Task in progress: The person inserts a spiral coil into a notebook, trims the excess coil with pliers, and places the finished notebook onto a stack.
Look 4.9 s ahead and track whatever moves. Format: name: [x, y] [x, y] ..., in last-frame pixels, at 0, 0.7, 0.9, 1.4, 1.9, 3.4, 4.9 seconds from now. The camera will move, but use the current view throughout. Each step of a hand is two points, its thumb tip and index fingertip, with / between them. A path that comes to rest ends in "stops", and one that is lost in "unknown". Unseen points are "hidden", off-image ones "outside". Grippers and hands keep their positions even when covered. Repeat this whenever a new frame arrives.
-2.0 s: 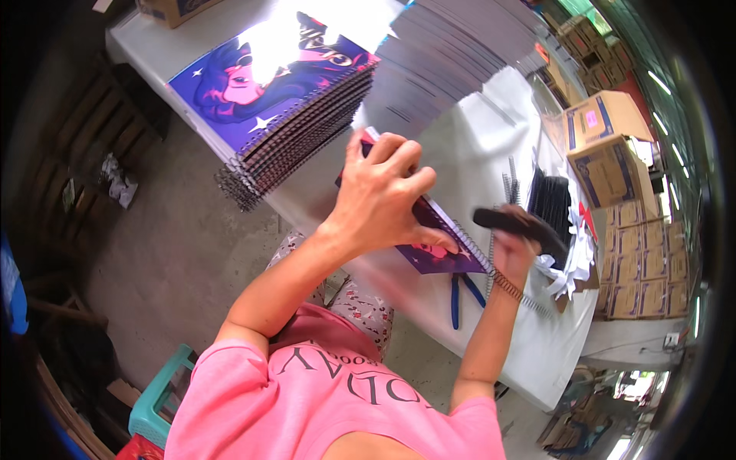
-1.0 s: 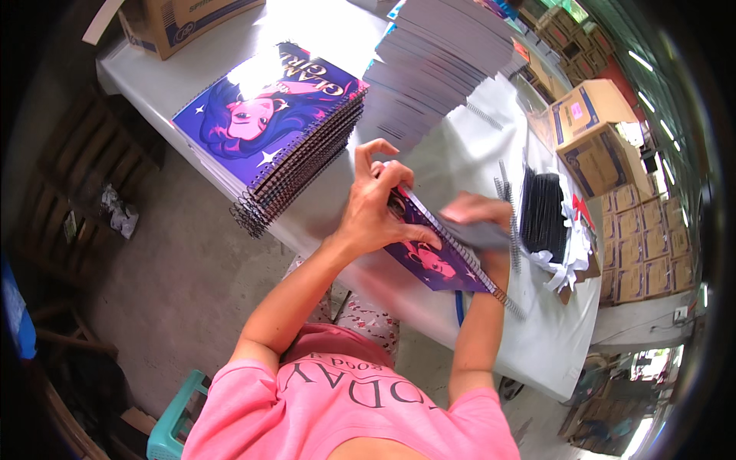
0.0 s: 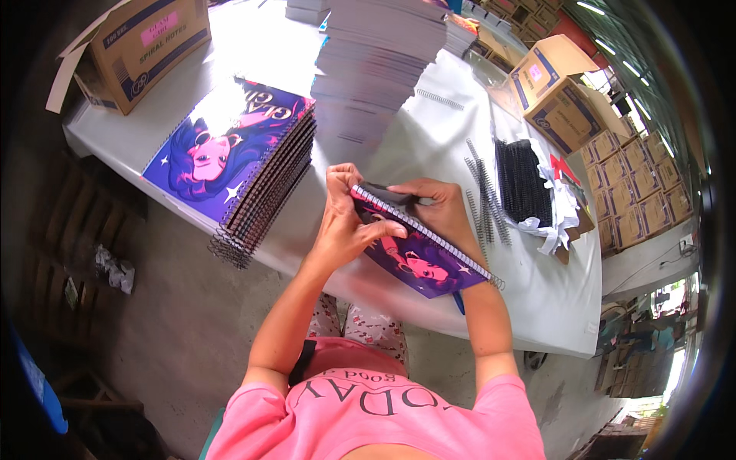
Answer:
purple Glam Girl notebook: [414, 247] [413, 202] [413, 191] [415, 190] [403, 211] [222, 148] [222, 148]
purple Glam Girl notebook: hidden hidden hidden hidden hidden outside [390, 229]
black rubber pad: [391, 198] [431, 185] stops
blue-handled pliers: [459, 302] [477, 266] [448, 257] [426, 269] [438, 277] [455, 282] [455, 282]
black spiral coil: [425, 233] [425, 205] [424, 194] [424, 194] [421, 184] [188, 115] [188, 115]
left hand: [406, 227]/[355, 183] [387, 229]/[391, 205] [385, 228]/[392, 203] [378, 235]/[396, 205] [356, 208]/[348, 177] [84, 235]/[92, 197] [421, 234]/[408, 216]
right hand: [406, 208]/[395, 189] [452, 283]/[468, 253] [413, 281]/[424, 246] [398, 286]/[406, 249] [423, 293]/[437, 263] outside [515, 205]/[516, 182]

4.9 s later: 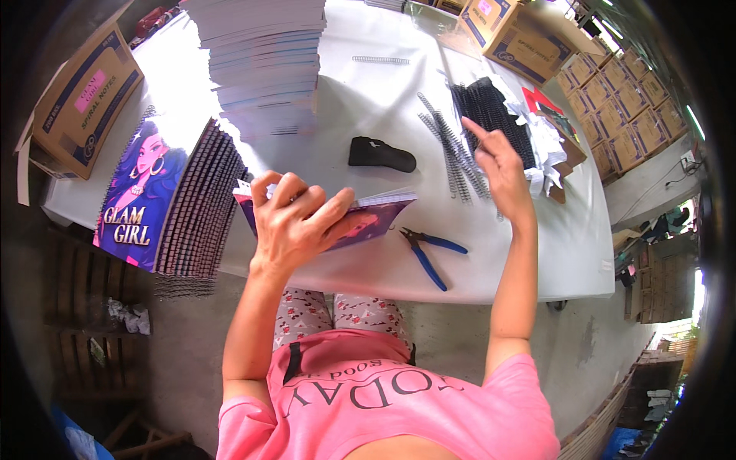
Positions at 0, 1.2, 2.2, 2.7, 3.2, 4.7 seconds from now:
purple Glam Girl notebook: [333, 219] [339, 227] [330, 235] [317, 222] [339, 204] [365, 235]
black rubber pad: [381, 154] [381, 154] [414, 154] [439, 197] [495, 186] [426, 172]
black spiral coil: [474, 144] [447, 238] [460, 264] [464, 255] [462, 231] [403, 207]
left hand: [363, 217]/[339, 203] [384, 233]/[364, 201] [396, 243]/[348, 239] [403, 255]/[354, 227] [418, 233]/[373, 173] [376, 233]/[309, 186]
right hand: [474, 154]/[469, 126] [442, 245]/[432, 227] [423, 167]/[420, 154] [431, 207]/[430, 199] [467, 185]/[456, 186] [396, 191]/[390, 176]

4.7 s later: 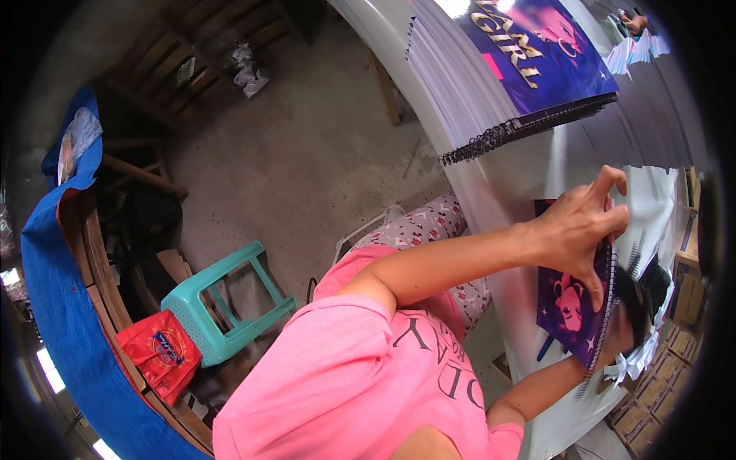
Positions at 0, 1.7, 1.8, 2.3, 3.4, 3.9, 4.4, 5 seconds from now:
purple Glam Girl notebook: [573, 282] [606, 228] [607, 228] [607, 229] [642, 135] [517, 42] [514, 43] [552, 44]
black rubber pad: [630, 305] [604, 265] stops
blue-handled pliers: [546, 347] [577, 316] [582, 311] [557, 304] hidden hidden [578, 339] [578, 339]
black spiral coil: [607, 305] [620, 230] [621, 231] [617, 234] [587, 238] [544, 110] [536, 118] [625, 141]
left hand: [589, 300]/[610, 227] [590, 239]/[624, 229] [590, 240]/[624, 229] [574, 235]/[619, 235] outside outside outside outside
right hand: [616, 293]/[624, 281] [557, 329]/[593, 310] [560, 323]/[596, 305] [576, 323]/[568, 286] unknown

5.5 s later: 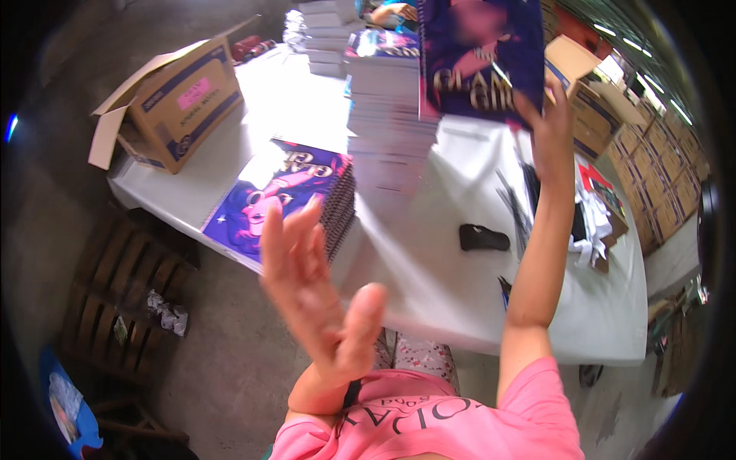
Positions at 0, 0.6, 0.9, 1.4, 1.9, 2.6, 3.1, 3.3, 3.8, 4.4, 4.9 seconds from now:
purple Glam Girl notebook: [481, 52] [433, 263] [434, 267] [435, 264] [434, 265] [438, 265] [434, 263] [433, 260] [440, 262] [445, 259] [445, 259]
black spiral coil: hidden hidden hidden [531, 216] [533, 232] [520, 272] [514, 271] [518, 274] [516, 278] [517, 283] [522, 285]
left hand: [358, 280]/[276, 211] [435, 256]/[437, 249] [456, 276]/[440, 264] [464, 278]/[440, 278] [462, 276]/[457, 255] [469, 276]/[453, 263] [455, 270]/[473, 244] [464, 271]/[472, 247] [467, 279]/[474, 272] [485, 273]/[482, 267] [489, 276]/[481, 269]
right hand: [511, 93]/[523, 81] [514, 212]/[521, 204] [541, 208]/[538, 199] [542, 228]/[533, 198] [536, 237]/[525, 218] [509, 273]/[501, 269] [505, 277]/[502, 260] [505, 279]/[505, 263] [497, 279]/[498, 269] [505, 282]/[500, 260] [505, 292]/[504, 263]

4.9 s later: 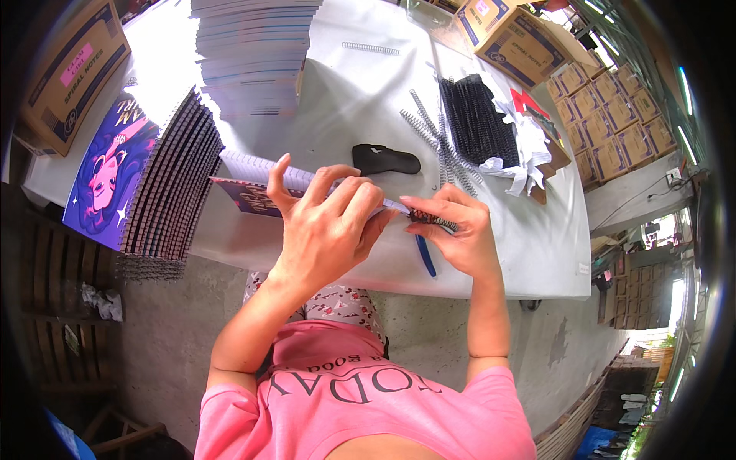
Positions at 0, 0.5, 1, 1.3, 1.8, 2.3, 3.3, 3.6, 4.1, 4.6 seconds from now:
purple Glam Girl notebook: [308, 195] [315, 200] [320, 205] [319, 211] [315, 212] [315, 215] [304, 204] [318, 213] [328, 222] [344, 224]
black rubber pad: [385, 160] [385, 160] [385, 160] [385, 160] [385, 160] [447, 171] [431, 223] [352, 185] [348, 161] [344, 188]
black spiral coil: [434, 220] [439, 215] [425, 230] [431, 221] [437, 238] [429, 260] [384, 231] [362, 216] [354, 221] [351, 211]
left hand: [385, 210]/[371, 203] [393, 213]/[360, 201] [380, 217]/[338, 183] [372, 215]/[339, 204] [364, 220]/[326, 207] [381, 229]/[324, 216] [383, 234]/[323, 153] [342, 219]/[282, 181] [338, 215]/[258, 166] [337, 216]/[256, 170]
right hand: [413, 229]/[405, 194] [419, 220]/[416, 195] [418, 232]/[412, 208] [419, 228]/[415, 207] [429, 229]/[414, 216] [428, 186]/[422, 171] [382, 199]/[373, 186] [371, 183]/[356, 175] [361, 185]/[350, 171] [320, 182]/[292, 167]

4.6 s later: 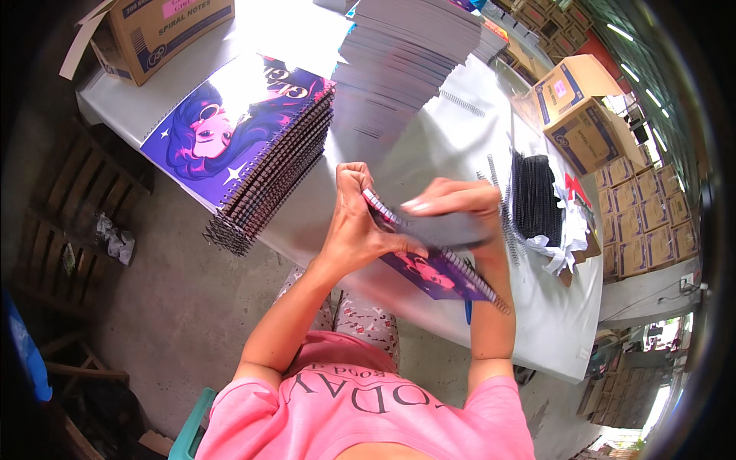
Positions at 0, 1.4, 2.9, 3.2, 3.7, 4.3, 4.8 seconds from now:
purple Glam Girl notebook: [423, 259] [437, 200] [236, 127] [228, 118] stops
purple Glam Girl notebook: hidden hidden outside outside [481, 3] [405, 227] [409, 237]
black rubber pad: [443, 230] [435, 189] stops
blue-handled pliers: [468, 310] [413, 294] [476, 295] stops
black spiral coil: [443, 251] [450, 202] [207, 80] [196, 86] stops
left hand: [423, 251]/[366, 186] [387, 235]/[408, 213] [143, 131]/[165, 116] [98, 184]/[109, 153] [182, 274]/[138, 219] [400, 227]/[407, 219] [439, 248]/[437, 229]
right hand: [421, 217]/[406, 197] [416, 298]/[397, 268] [322, 73]/[316, 70] [416, 19]/[465, 1] [507, 23]/[518, 24] [491, 212]/[502, 197] [534, 197]/[536, 174]

